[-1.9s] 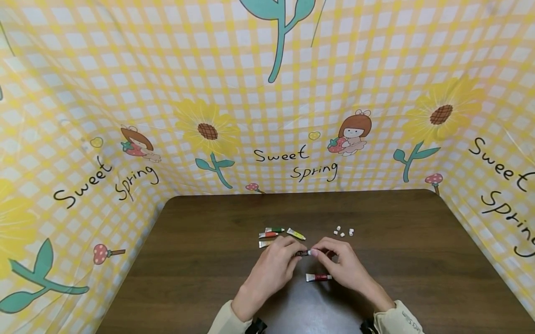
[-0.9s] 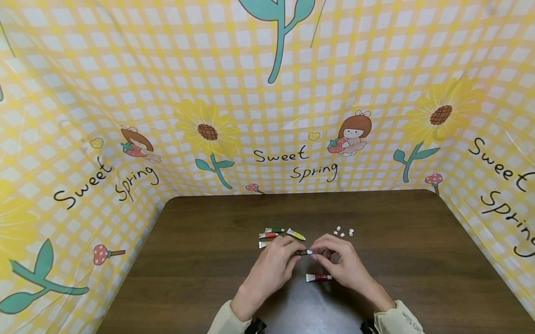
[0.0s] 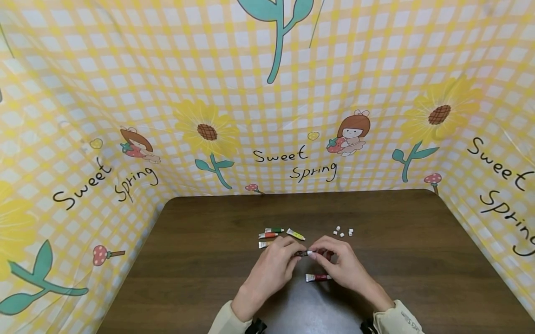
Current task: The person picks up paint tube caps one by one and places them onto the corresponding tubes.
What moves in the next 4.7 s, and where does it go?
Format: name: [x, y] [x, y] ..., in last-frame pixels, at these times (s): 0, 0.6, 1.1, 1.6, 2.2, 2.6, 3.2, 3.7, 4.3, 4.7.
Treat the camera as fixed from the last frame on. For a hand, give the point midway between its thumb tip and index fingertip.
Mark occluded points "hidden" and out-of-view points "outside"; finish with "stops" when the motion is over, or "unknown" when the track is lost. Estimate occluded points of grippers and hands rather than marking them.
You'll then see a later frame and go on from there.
dark brown paint tube: [301, 253] [301, 253] [301, 254] [302, 254] [303, 255] [306, 259] [313, 264] [319, 267] stops
white tube cap: [310, 253] [310, 252] [310, 254] [311, 253] [311, 254] [314, 257] [320, 263] [325, 266] [328, 268] [325, 261]
left hand: [294, 252] [294, 253] [295, 253] [296, 253] [296, 254] [298, 257] [305, 261] [308, 265] stops
right hand: [299, 253] [299, 252] [300, 253] [301, 252] [301, 254] [305, 255] [319, 251] [325, 246] [330, 244] [333, 240]

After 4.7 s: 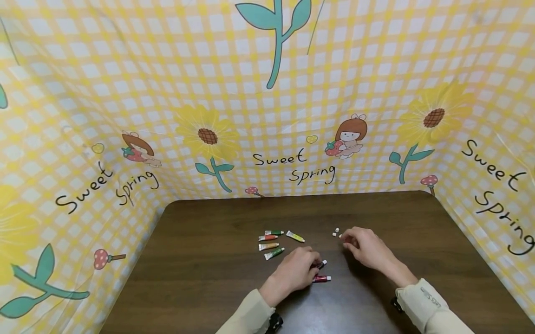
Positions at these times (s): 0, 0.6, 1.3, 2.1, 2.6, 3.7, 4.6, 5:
left hand: [309, 266] [309, 264] [307, 265] [292, 257] [282, 252] [270, 251] stops

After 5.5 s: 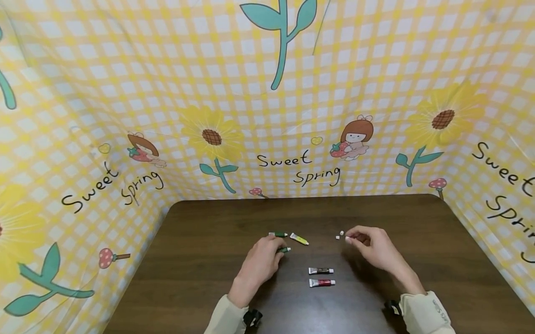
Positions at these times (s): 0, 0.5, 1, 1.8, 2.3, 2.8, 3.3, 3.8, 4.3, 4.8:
green paint tube: [283, 250] [286, 249] [289, 249] [294, 252] [298, 253] [301, 255] stops
white tube cap: [348, 238] [343, 238] [337, 240] [330, 243] [324, 248] [317, 252] [315, 254] [315, 255] stops
left hand: [276, 250] [280, 248] [284, 249] [288, 251] [291, 252] [295, 254] stops
right hand: [336, 238] [330, 237] [325, 240] [319, 243] [312, 248] [307, 252] [304, 253] stops

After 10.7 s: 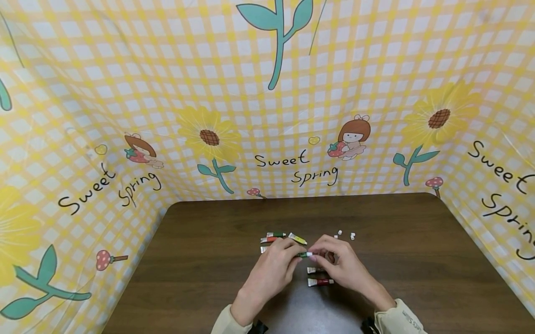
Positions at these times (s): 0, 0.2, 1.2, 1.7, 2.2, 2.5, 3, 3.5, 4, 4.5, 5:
green paint tube: [303, 254] [303, 254] [303, 257] [309, 257] [316, 259] [318, 259] [321, 261] [321, 261] [321, 262] stops
white tube cap: [309, 254] [309, 254] [310, 256] [316, 256] [324, 259] [326, 259] [328, 261] stops
left hand: [295, 253] [295, 253] [296, 256] [302, 256] [309, 258] [310, 258] [312, 260] [312, 260] [311, 259] [308, 257] [299, 246]
right hand: [299, 254] [299, 255] [300, 256] [307, 255] [322, 249] [328, 247] [331, 242] [339, 237] stops

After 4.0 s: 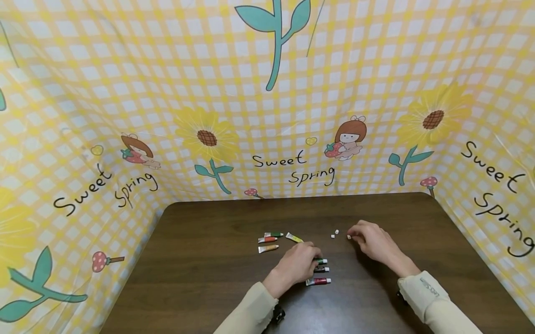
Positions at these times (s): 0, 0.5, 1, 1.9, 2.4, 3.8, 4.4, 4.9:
white tube cap: [349, 238] [349, 238] [348, 239] hidden hidden hidden [339, 241] [334, 243]
left hand: [309, 259] [306, 256] [297, 246] [292, 240] [293, 239] [297, 237] [296, 240] [294, 245]
right hand: [340, 236] [340, 235] [339, 235] [336, 239] [335, 240] [336, 239] [328, 241] [321, 242]

